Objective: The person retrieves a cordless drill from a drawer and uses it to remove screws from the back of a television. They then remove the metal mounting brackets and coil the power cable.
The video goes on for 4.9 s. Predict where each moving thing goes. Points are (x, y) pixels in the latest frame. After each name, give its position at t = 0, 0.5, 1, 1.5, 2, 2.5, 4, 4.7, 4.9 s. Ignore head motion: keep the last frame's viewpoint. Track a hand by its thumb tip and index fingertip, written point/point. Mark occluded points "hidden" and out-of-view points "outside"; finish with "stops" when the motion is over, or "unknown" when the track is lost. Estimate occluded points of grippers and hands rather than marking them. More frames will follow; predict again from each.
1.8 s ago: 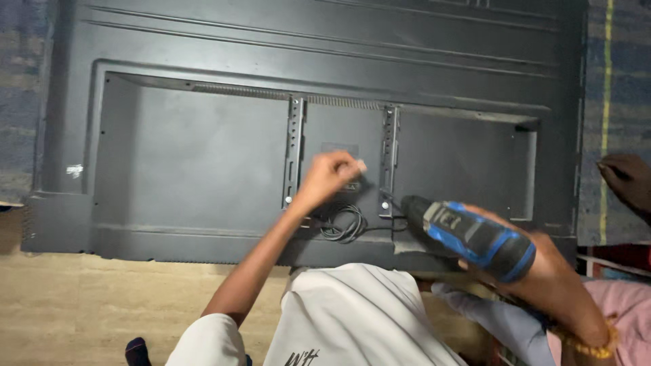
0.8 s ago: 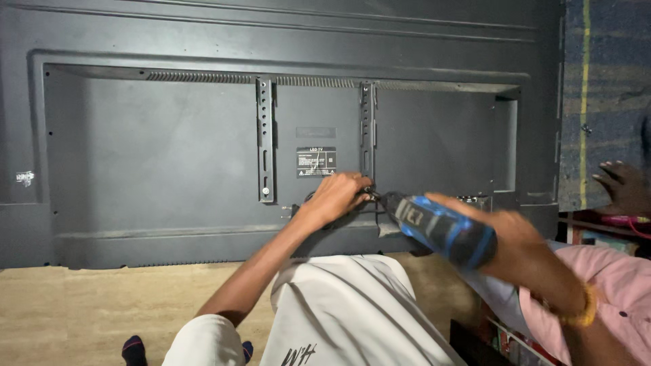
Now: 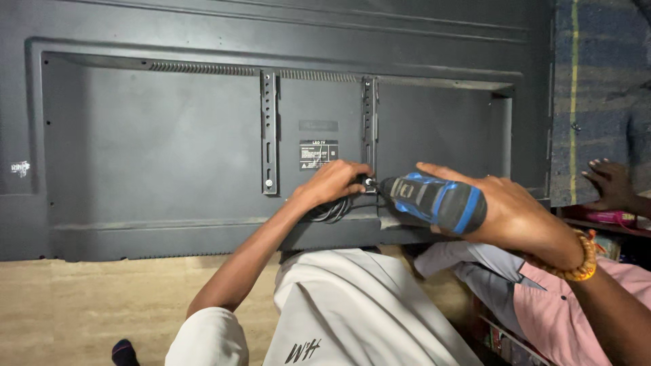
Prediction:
blue and black cordless drill: (431, 201) (432, 211) (416, 210) (406, 219) (431, 219) (370, 221) (294, 108) (267, 51) (271, 57)
left hand: (364, 191)/(369, 175) (362, 193)/(368, 180) (358, 188)/(361, 179) (346, 183)/(347, 175) (317, 177)/(318, 179) (233, 165)/(237, 172) (247, 126)/(234, 138) (235, 133)/(241, 147) (231, 126)/(241, 136)
right hand: (426, 237)/(416, 165) (432, 246)/(413, 177) (418, 231)/(406, 180) (418, 241)/(392, 184) (430, 249)/(428, 189) (356, 246)/(372, 189) (279, 137)/(300, 117) (259, 86)/(271, 55) (265, 89)/(269, 45)

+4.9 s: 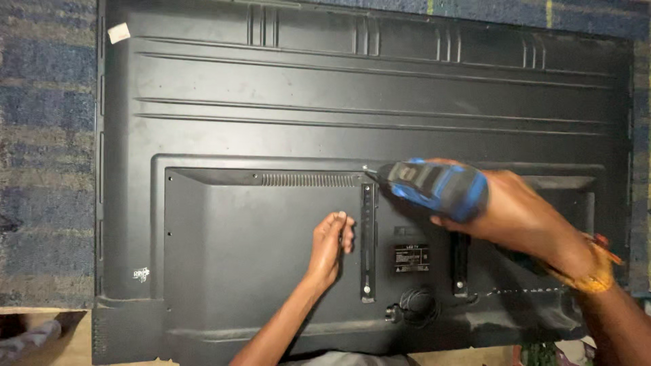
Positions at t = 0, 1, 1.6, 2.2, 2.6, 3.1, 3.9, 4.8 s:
blue and black cordless drill: (433, 189) (597, 269) (548, 218) (539, 194) (597, 215) outside outside outside
handful of small screws: hidden (442, 261) (476, 272) (476, 273) (499, 272) hidden hidden outside
left hand: (344, 213)/(352, 223) (407, 222)/(418, 226) (413, 238)/(425, 242) (419, 234)/(432, 239) (446, 225)/(458, 224) (486, 210)/(489, 214) (566, 229)/(572, 234) (641, 215)/outside
right hand: (432, 223)/(426, 172) (571, 295)/(591, 275) (539, 247)/(540, 212) (543, 225)/(546, 199) (589, 256)/(596, 214) outside outside outside

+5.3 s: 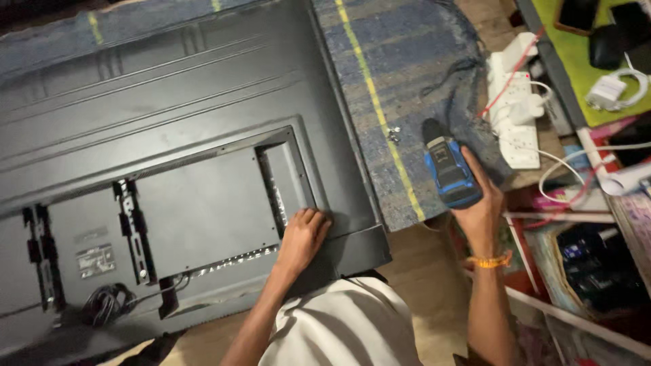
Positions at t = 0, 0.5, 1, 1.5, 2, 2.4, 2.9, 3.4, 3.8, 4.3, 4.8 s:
blue and black cordless drill: (450, 171) (445, 161) (483, 187) stops
small silver screw: hidden hidden hidden hidden hidden hidden hidden (355, 139) (354, 140) (403, 134) (397, 138)
left hand: (328, 225)/(324, 217) (322, 222)/(317, 214) (390, 199)/(376, 168) (410, 177)/(402, 146) (429, 179)/(411, 151) (442, 202)/(405, 167) (448, 230)/(421, 187) (383, 220)/(375, 211) (379, 222)/(374, 214) (379, 220)/(373, 214) (382, 216)/(378, 211)
right hand: (447, 189)/(467, 149) (453, 180)/(447, 137) (382, 216)/(400, 176) (428, 166)/(412, 139) (456, 178)/(420, 147) (433, 175)/(411, 194) (420, 210)/(409, 203) (371, 147)/(372, 141) (352, 141)/(351, 133) (403, 127)/(401, 143) (397, 138)/(392, 142)

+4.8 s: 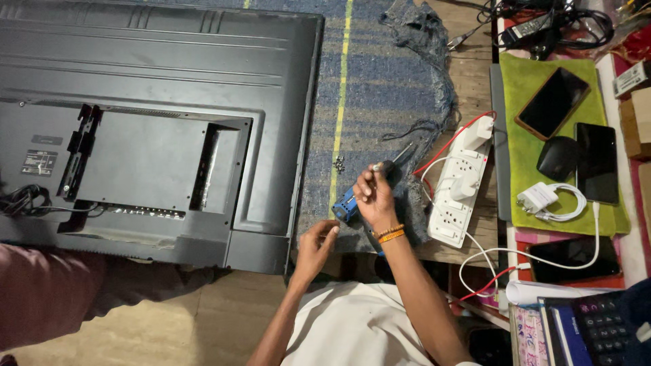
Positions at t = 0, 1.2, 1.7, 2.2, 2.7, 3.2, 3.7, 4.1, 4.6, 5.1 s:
small silver screw: (376, 167) (329, 207) (324, 211) (326, 206) (341, 207) (339, 211) (347, 220) stops
small silver screw: hidden hidden (337, 155) (352, 156) (347, 208) (344, 211) (352, 218) stops
left hand: (337, 230)/(338, 225) (324, 208)/(330, 200) (318, 212)/(324, 210) (321, 209)/(327, 198) (338, 213)/(338, 201) (341, 219)/(336, 201) (348, 228)/(340, 200) (347, 228)/(341, 203) stops
right hand: (379, 168)/(373, 170) (336, 201)/(330, 196) (340, 154)/(336, 151) (352, 161)/(353, 154) (353, 212)/(352, 206) (348, 218)/(347, 212) (358, 225)/(357, 220) stops

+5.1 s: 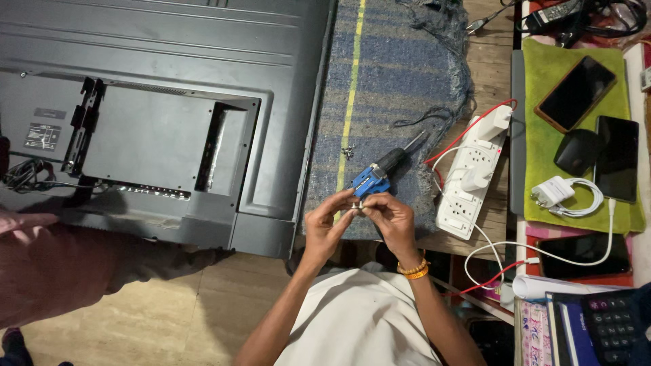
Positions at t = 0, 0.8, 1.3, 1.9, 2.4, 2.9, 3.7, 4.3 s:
small silver screw: (355, 205) (353, 205) (353, 206) (353, 205) (346, 206) (340, 203) hidden hidden
left hand: (354, 213)/(351, 190) (354, 212)/(351, 191) (353, 212)/(351, 192) (353, 211)/(349, 192) (345, 209)/(344, 196) (332, 202)/(344, 193) (347, 219)/(353, 217) (341, 219)/(349, 219)
right hand: (366, 210)/(366, 205) (364, 210)/(364, 205) (363, 211)/(363, 204) (363, 209)/(363, 204) (354, 207)/(355, 204) (357, 200)/(354, 191) (361, 145)/(360, 138) (371, 191)/(367, 187)

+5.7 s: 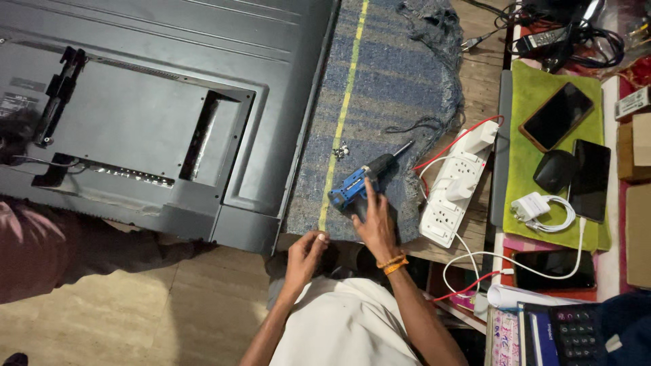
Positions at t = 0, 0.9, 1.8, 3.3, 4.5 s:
blue and black cordless drill: (358, 187) (393, 217) (330, 244) (398, 200) (377, 225)
black metal mounting bracket: outside outside outside outside (65, 103)
black metal mounting bracket: (59, 97) (59, 97) (59, 97) (59, 97) (113, 101)
left hand: (323, 237)/(328, 239) (324, 224)/(343, 233) (305, 184)/(333, 185) (314, 232)/(326, 232) (74, 109)/(61, 120)
right hand: (354, 219)/(370, 178) (378, 233)/(374, 199) (354, 248)/(341, 221) (412, 220)/(417, 178) (124, 139)/(130, 132)

